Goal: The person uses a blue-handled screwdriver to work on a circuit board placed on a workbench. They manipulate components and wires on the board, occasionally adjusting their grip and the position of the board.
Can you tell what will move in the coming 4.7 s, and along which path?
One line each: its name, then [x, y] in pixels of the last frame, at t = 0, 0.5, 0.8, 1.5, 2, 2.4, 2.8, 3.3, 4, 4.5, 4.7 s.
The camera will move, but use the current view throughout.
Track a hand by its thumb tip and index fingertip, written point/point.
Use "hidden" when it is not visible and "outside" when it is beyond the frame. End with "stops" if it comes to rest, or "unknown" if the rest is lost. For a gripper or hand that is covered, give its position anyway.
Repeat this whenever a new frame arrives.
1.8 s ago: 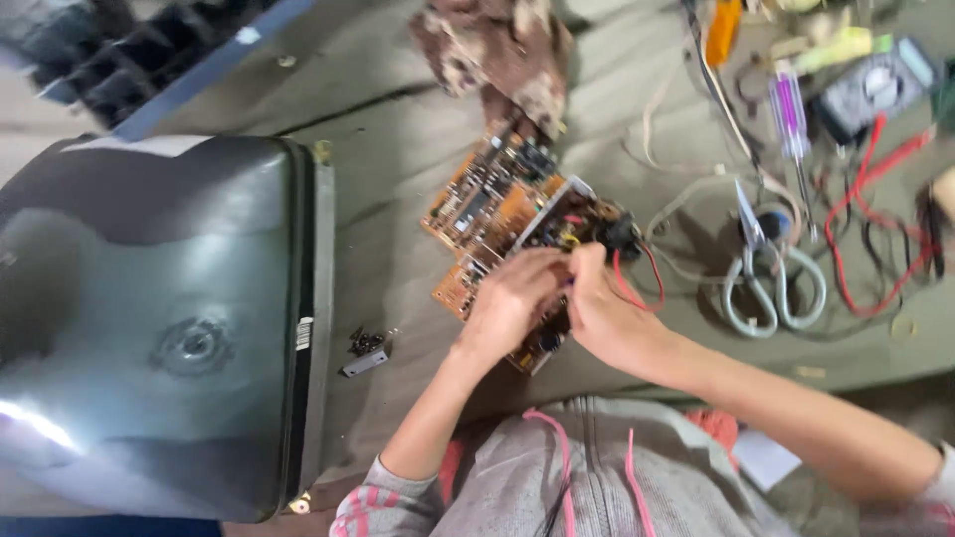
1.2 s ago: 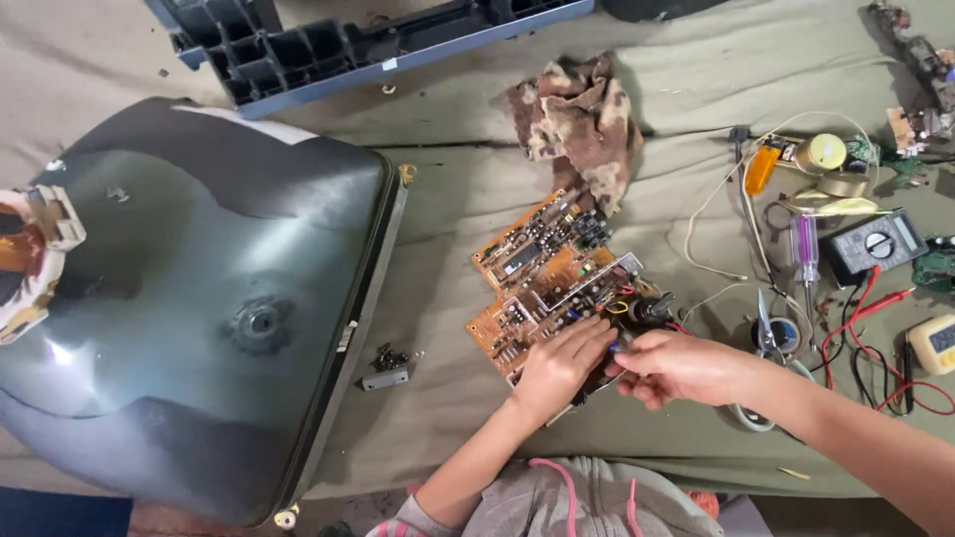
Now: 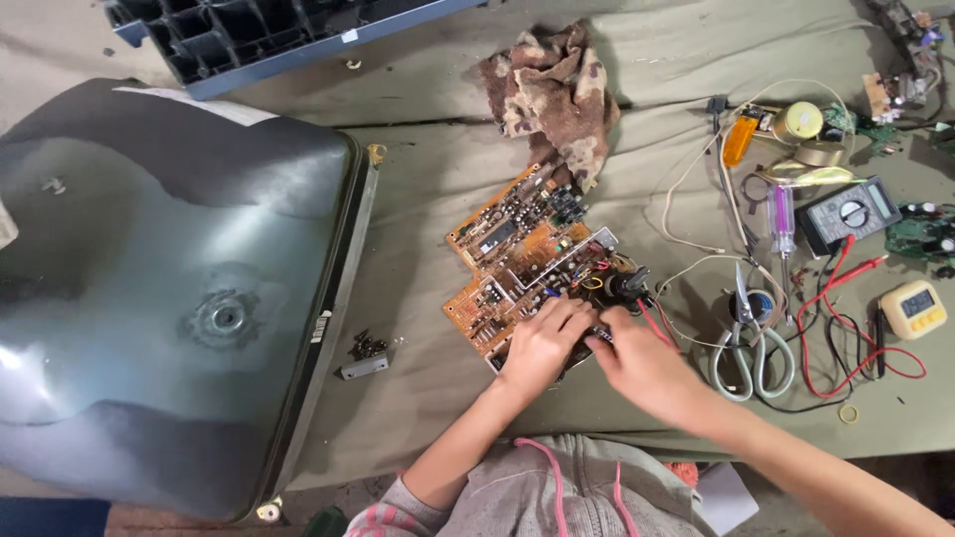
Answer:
blue-handled screwdriver: [601, 333] [613, 336] hidden hidden hidden hidden [602, 342] hidden hidden [590, 340] [582, 393]
left hand: [587, 316]/[589, 318] [591, 310]/[597, 297] [586, 310]/[589, 307] [584, 314]/[589, 309] [598, 316]/[587, 317] [596, 315]/[583, 322] [593, 313]/[584, 326] [595, 300]/[590, 312] [590, 305]/[585, 317] [520, 327]/[525, 307] [545, 386]/[557, 355]
right hand: [596, 338]/[603, 337] [604, 316]/[605, 345] [600, 339]/[614, 334] [600, 336]/[613, 333] [593, 330]/[614, 330] [594, 332]/[614, 331] [597, 332]/[609, 351] [620, 331]/[618, 317] [616, 317]/[615, 319] [618, 379]/[634, 387] [596, 419]/[589, 440]

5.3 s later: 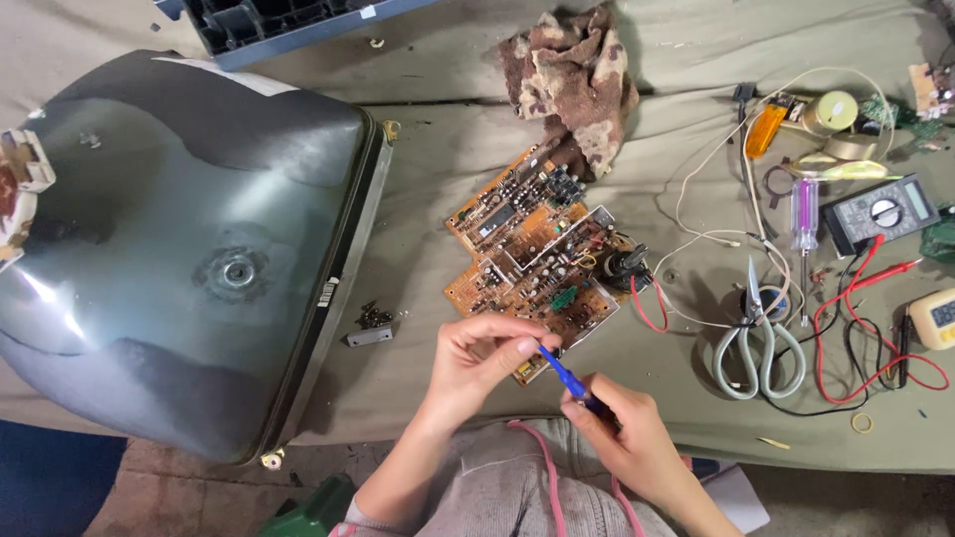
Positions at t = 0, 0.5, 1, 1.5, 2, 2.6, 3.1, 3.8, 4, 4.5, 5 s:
orange-brown circuit board: [540, 261] [540, 261] [546, 262] [553, 282] [555, 268] [545, 296] [545, 286] [574, 293] stops
blue-handled screwdriver: [575, 386] [583, 365] [655, 353] [678, 352] [698, 404] [718, 399] [658, 289] [681, 353] [691, 384] [596, 397] [596, 390]
left hand: [534, 345]/[543, 335] [478, 282]/[485, 288] [547, 268]/[545, 257] [568, 284]/[568, 286] [584, 329]/[585, 326] [567, 343]/[558, 345] [556, 310]/[551, 299] [552, 346]/[552, 323] [553, 338]/[552, 317] [546, 365]/[552, 351] [538, 360]/[559, 344]
right hand: [565, 406]/[570, 415] [602, 392]/[591, 375] [623, 369]/[628, 356] [625, 351]/[649, 363] [649, 364]/[658, 394] [685, 347]/[697, 384] [638, 286]/[656, 292] [673, 392]/[663, 332] [637, 398]/[629, 367] [577, 389]/[562, 373] [581, 370]/[569, 363]

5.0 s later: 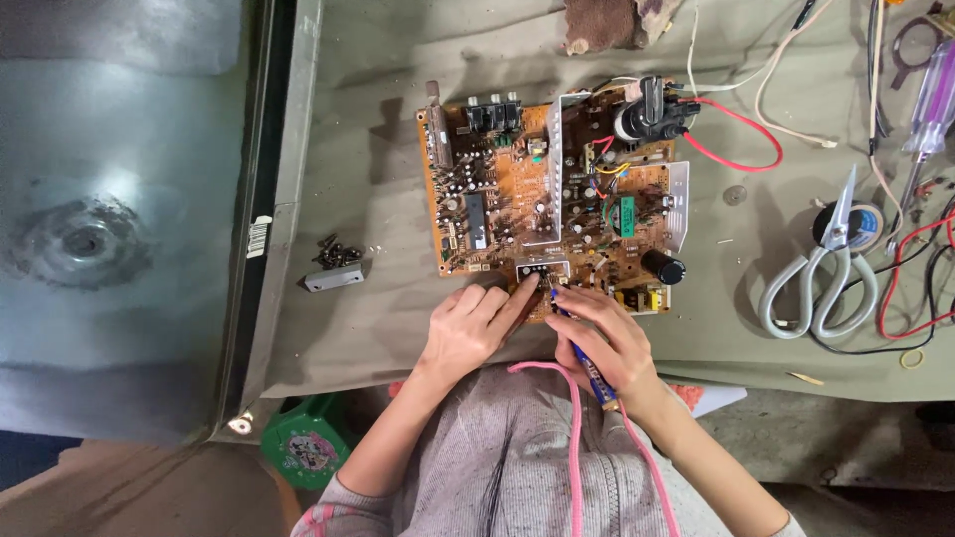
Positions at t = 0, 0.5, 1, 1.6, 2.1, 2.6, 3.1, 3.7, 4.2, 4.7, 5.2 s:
blue-handled screwdriver: [583, 354] [580, 352] [577, 349] [585, 350] [577, 347] [573, 345] [571, 341] [628, 362] [570, 342] stops
left hand: [508, 311]/[534, 283] [516, 307]/[537, 280] [522, 303]/[538, 279] [521, 303]/[536, 280] [505, 310]/[531, 284] [514, 302]/[530, 282] [521, 304]/[530, 292] [511, 283]/[515, 255] [519, 275]/[519, 255] stops
right hand: [563, 327]/[547, 319] [565, 321]/[549, 316] [560, 320]/[543, 314] [564, 321]/[548, 315] [558, 320]/[542, 311] [555, 314]/[533, 309] [550, 317]/[532, 307] [604, 344]/[599, 333] [545, 316]/[535, 312] stops

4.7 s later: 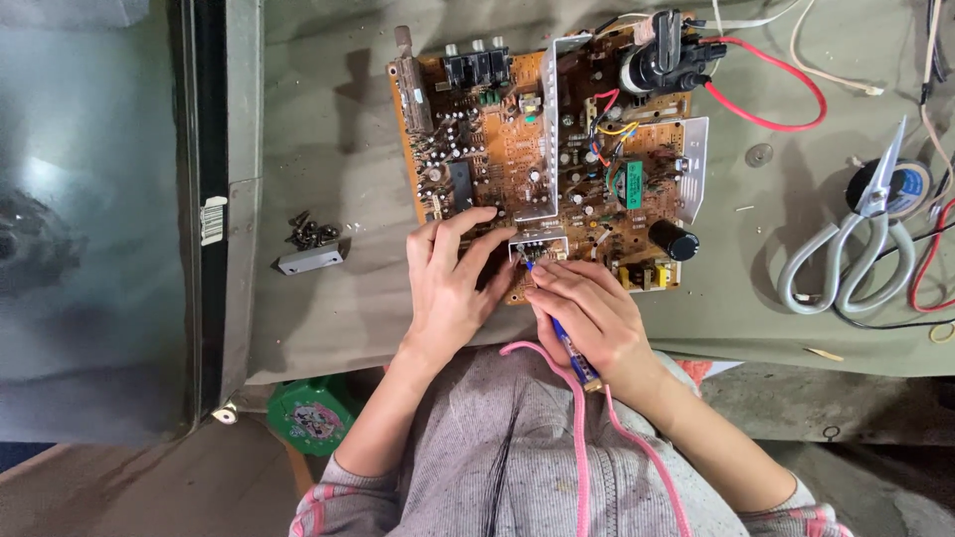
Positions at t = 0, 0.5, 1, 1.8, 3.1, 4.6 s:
blue-handled screwdriver: [564, 333] [565, 334] [583, 348] [677, 346] [627, 370] [633, 374]
left hand: [513, 252]/[510, 233] [515, 252]/[512, 234] [517, 248]/[511, 254] [526, 239]/[519, 253] [558, 302]/[560, 295] [569, 287]/[567, 277]
right hand: [538, 304]/[528, 293] [541, 307]/[532, 293] [555, 323]/[545, 311] [643, 313]/[638, 306] [597, 343]/[588, 332] [600, 349]/[597, 337]

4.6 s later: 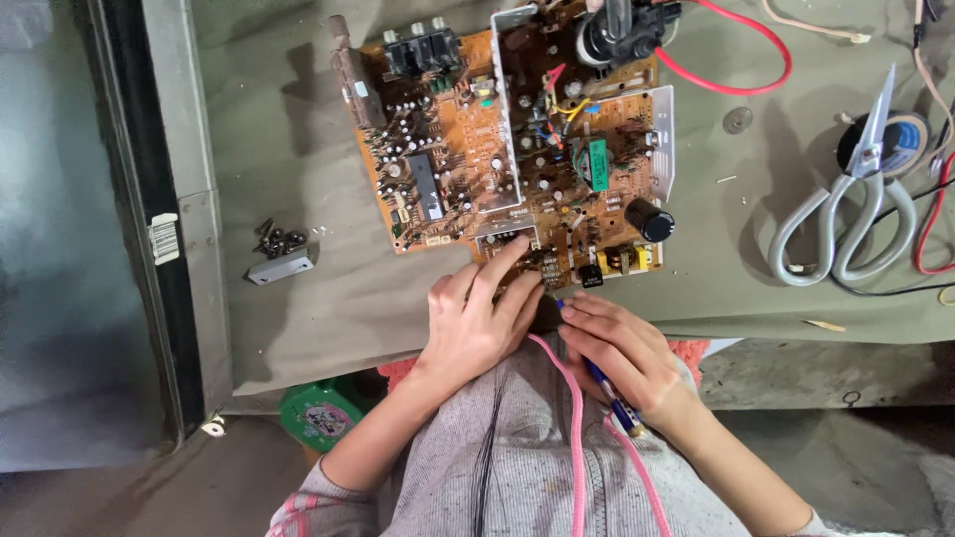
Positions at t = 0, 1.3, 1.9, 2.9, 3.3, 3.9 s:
blue-handled screwdriver: [595, 370] [608, 354] [610, 355] [602, 360] [612, 365] [606, 350]
right hand: [560, 346]/[557, 333] [578, 323]/[567, 314] [579, 320]/[570, 318] [567, 332]/[564, 319] [577, 335]/[567, 321] [570, 315]/[561, 308]

